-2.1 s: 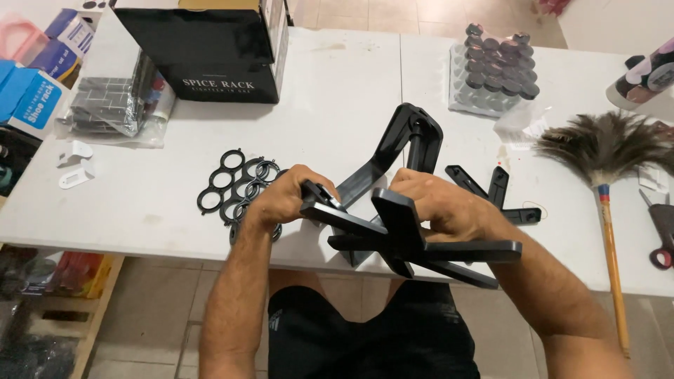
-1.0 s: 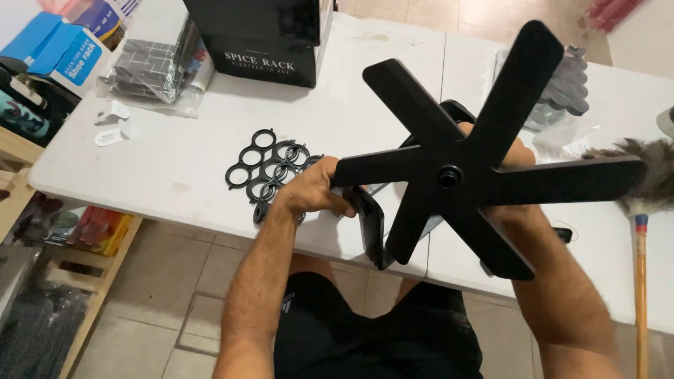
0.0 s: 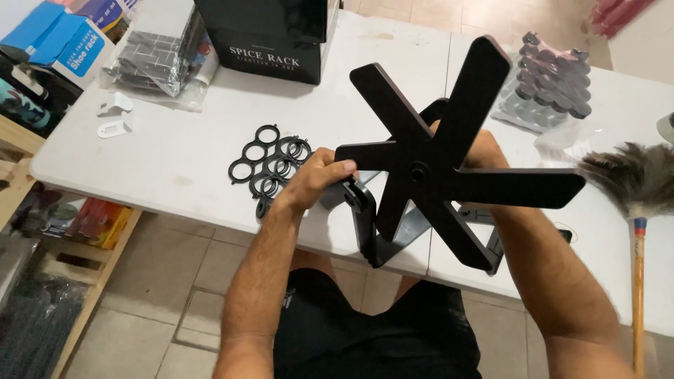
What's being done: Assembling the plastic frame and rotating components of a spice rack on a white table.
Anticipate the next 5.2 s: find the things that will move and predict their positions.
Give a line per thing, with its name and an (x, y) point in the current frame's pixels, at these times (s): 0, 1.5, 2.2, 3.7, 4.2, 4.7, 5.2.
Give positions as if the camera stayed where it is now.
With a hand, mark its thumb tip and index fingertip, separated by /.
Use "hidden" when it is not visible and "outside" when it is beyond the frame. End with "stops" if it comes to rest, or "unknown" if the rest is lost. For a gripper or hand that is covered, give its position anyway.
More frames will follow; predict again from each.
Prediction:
black plastic rack frame: (398, 205) (427, 167) (422, 177) (431, 187) (443, 163) (443, 159) (439, 157)
black six-armed star wheel: (420, 171) (392, 160) (366, 155) (397, 126) (403, 133) (403, 124) (398, 123)
black axle rod: hidden (421, 142) (422, 143) (438, 124) hidden hidden hidden
left hand: (361, 168)/(351, 189) (388, 196)/(346, 137) (359, 182)/(337, 126) (385, 174)/(374, 137) (377, 162)/(371, 130) (370, 136)/(372, 97) (375, 129)/(373, 88)
right hand: (437, 175)/(432, 180) (391, 158)/(404, 161) (385, 149)/(384, 156) (406, 133)/(393, 128) (420, 132)/(407, 131) (420, 124)/(408, 126) (415, 117)/(406, 125)

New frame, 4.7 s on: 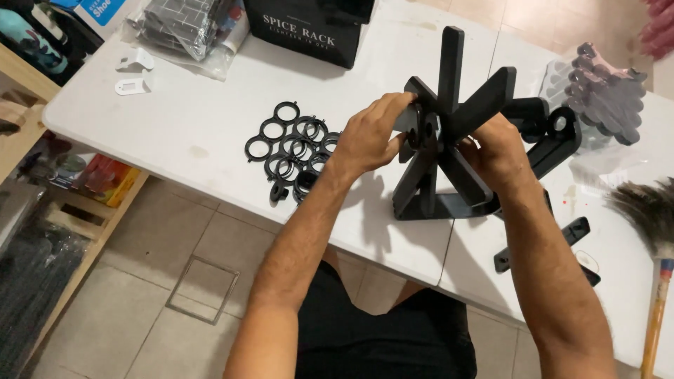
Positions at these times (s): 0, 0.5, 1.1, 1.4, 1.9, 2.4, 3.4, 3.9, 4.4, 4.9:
black plastic rack frame: (479, 174) (476, 172) (473, 182) (472, 187) (481, 184) (475, 190) (489, 207) (491, 207) (483, 203) (476, 204)
black six-armed star wheel: (442, 131) (438, 129) (434, 135) (433, 136) (441, 140) (438, 144) (446, 143) (445, 147) (444, 148) (440, 144)
left hand: (402, 136)/(413, 96) (411, 131)/(418, 87) (411, 133)/(414, 95) (410, 132)/(415, 95) (416, 138)/(414, 94) (419, 142)/(417, 101) (410, 210)/(446, 115) (430, 203)/(446, 121) (385, 214)/(375, 180) (283, 196)/(276, 189)
right hand: (462, 133)/(449, 134) (457, 124)/(447, 132) (462, 133)/(448, 137) (459, 136)/(445, 136) (464, 135)/(454, 140) (457, 145)/(445, 144) (452, 152)/(449, 138) (450, 154)/(447, 139) (451, 146)/(451, 136) (447, 144)/(448, 139)

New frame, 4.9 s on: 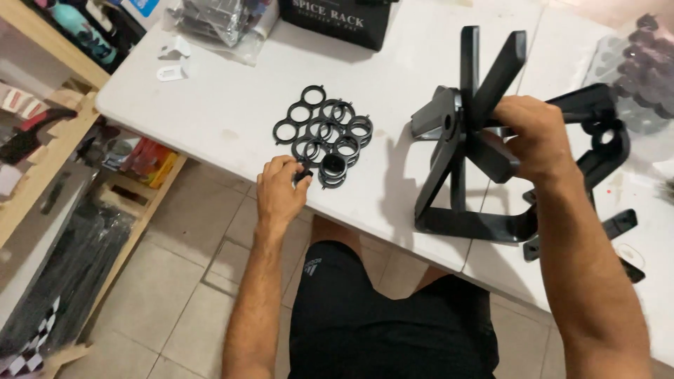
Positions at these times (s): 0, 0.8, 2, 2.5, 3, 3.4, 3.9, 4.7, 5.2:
black plastic rack frame: (505, 189) (500, 188) (494, 192) (495, 183) (493, 183) (493, 182) (493, 182) (491, 178) (474, 166)
black six-armed star wheel: (470, 126) (468, 123) (465, 116) (460, 117) (463, 111) (463, 109) (457, 118) (458, 112) (449, 91)
black axle rod: hidden (529, 127) hidden (525, 119) (529, 119) (530, 120) (521, 123) (502, 116) (504, 114)
small black screw knob: (301, 176) (433, 119) (439, 114) (434, 112) (437, 109) (435, 110) (430, 116) (423, 110) (414, 99)
left hand: (309, 179)/(303, 172) (433, 130)/(435, 120) (439, 129)/(443, 99) (434, 126)/(436, 99) (437, 125)/(441, 108) (437, 119)/(436, 108) (435, 124)/(439, 112) (414, 196)/(399, 150) (402, 167)/(402, 145)
right hand: (477, 126)/(478, 121) (474, 124)/(471, 117) (479, 120)/(475, 123) (477, 116)/(468, 111) (484, 114)/(467, 119) (481, 104)/(470, 121) (474, 121)/(470, 122) (544, 102)/(568, 59) (550, 183)/(601, 91)

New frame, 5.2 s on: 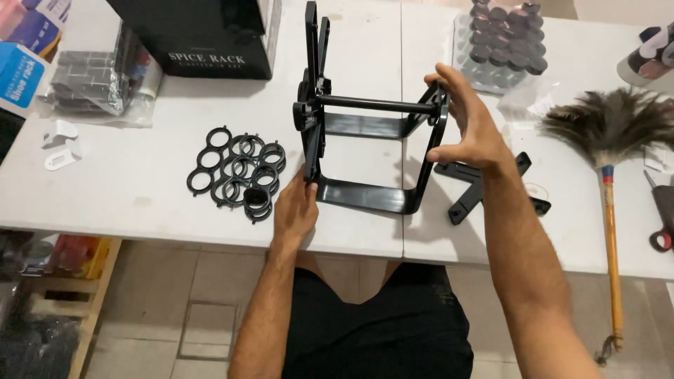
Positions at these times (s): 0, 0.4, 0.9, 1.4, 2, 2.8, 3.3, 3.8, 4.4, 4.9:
black plastic rack frame: (369, 158) (361, 156) (360, 156) (395, 152) (361, 149) (387, 133) (379, 136) (382, 154) (382, 154) (377, 138)
black six-armed star wheel: (317, 100) (312, 83) (309, 80) (340, 75) (328, 76) (436, 53) (442, 64) (437, 60) (437, 60) (447, 82)
black six-armed star wheel: (491, 189) (491, 189) (491, 189) (495, 187) (500, 186) (531, 202) (462, 189) (336, 128) (291, 129) (303, 118)
black axle rod: (377, 105) (371, 102) (364, 98) (388, 98) (378, 104) (379, 85) (374, 85) (371, 85) (368, 85) (371, 89)
left hand: (312, 178)/(310, 157) (349, 174)/(346, 164) (402, 138)/(407, 115) (401, 134)/(412, 103) (424, 136)/(441, 118) (310, 108)/(336, 120) (301, 110)/(321, 95) (280, 175)/(221, 114) (305, 158)/(323, 108) (348, 130)/(315, 93)
right hand: (428, 154)/(438, 66) (392, 162)/(435, 79) (397, 163)/(436, 97) (519, 192)/(523, 175) (534, 218)/(537, 200) (626, 207)/(644, 190) (561, 143)/(600, 82) (458, 82)/(498, 78) (359, 97)/(349, 77) (334, 94)/(323, 85)

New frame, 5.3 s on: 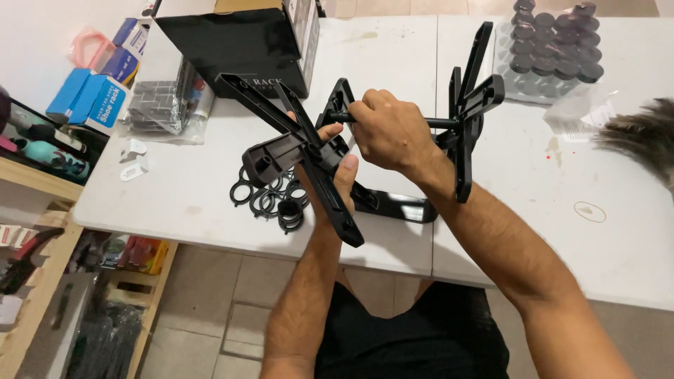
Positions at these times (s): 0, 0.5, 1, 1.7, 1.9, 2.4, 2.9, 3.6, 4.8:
black plastic rack frame: (392, 168) (390, 179) (378, 183) (379, 185) (383, 184) (369, 184) (358, 185) (383, 190) (428, 203)
black six-armed star wheel: (463, 121) (465, 129) (454, 129) (448, 128) (448, 127) (435, 126) (427, 123) (465, 137) (516, 139)
black six-armed star wheel: (313, 151) (299, 144) (301, 139) (330, 177) (320, 186) (313, 159) (338, 173) (323, 154) (356, 100)
black axle rod: (395, 120) (395, 128) (391, 131) (391, 124) (389, 124) (383, 141) (384, 133) (406, 121) (440, 129)
left hand: (353, 151)/(304, 112) (339, 142)/(333, 119) (324, 148)/(334, 127) (376, 205)/(324, 141) (370, 204)/(330, 145) (362, 168)/(298, 117) (383, 210)/(328, 147) (355, 194)/(351, 126) (362, 124)/(366, 104)
right hand: (360, 119)/(360, 122) (359, 126)/(360, 126) (357, 135)/(353, 129) (359, 129)/(353, 120) (358, 129)/(351, 122) (352, 154)/(338, 145) (357, 145)/(343, 135) (379, 121)/(373, 108) (385, 140)/(388, 132)

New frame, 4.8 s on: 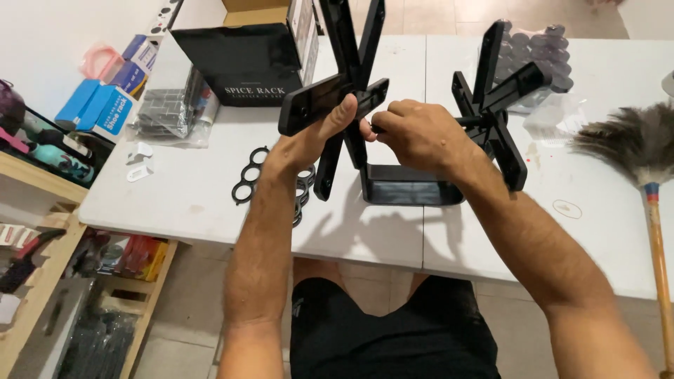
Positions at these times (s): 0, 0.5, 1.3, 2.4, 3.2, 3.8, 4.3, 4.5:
black six-armed star wheel: (484, 118) (492, 113) (480, 104) (483, 107) (488, 104) (493, 104) (495, 104) (491, 100)
black six-armed star wheel: (353, 93) (345, 83) (354, 74) (329, 98) (338, 113) (331, 117) (339, 136) (349, 132)
left hand: (357, 111)/(362, 99) (338, 93)/(367, 128) (356, 32)/(364, 100) (318, 71)/(378, 102) (345, 107)/(383, 126) (321, 128)/(387, 128) (334, 156)/(380, 127) (364, 164)/(380, 112)
right hand: (378, 135)/(381, 127) (386, 132)/(387, 125) (389, 142)/(394, 135) (370, 125)/(391, 118) (379, 129)/(388, 117) (383, 124)/(391, 114) stops

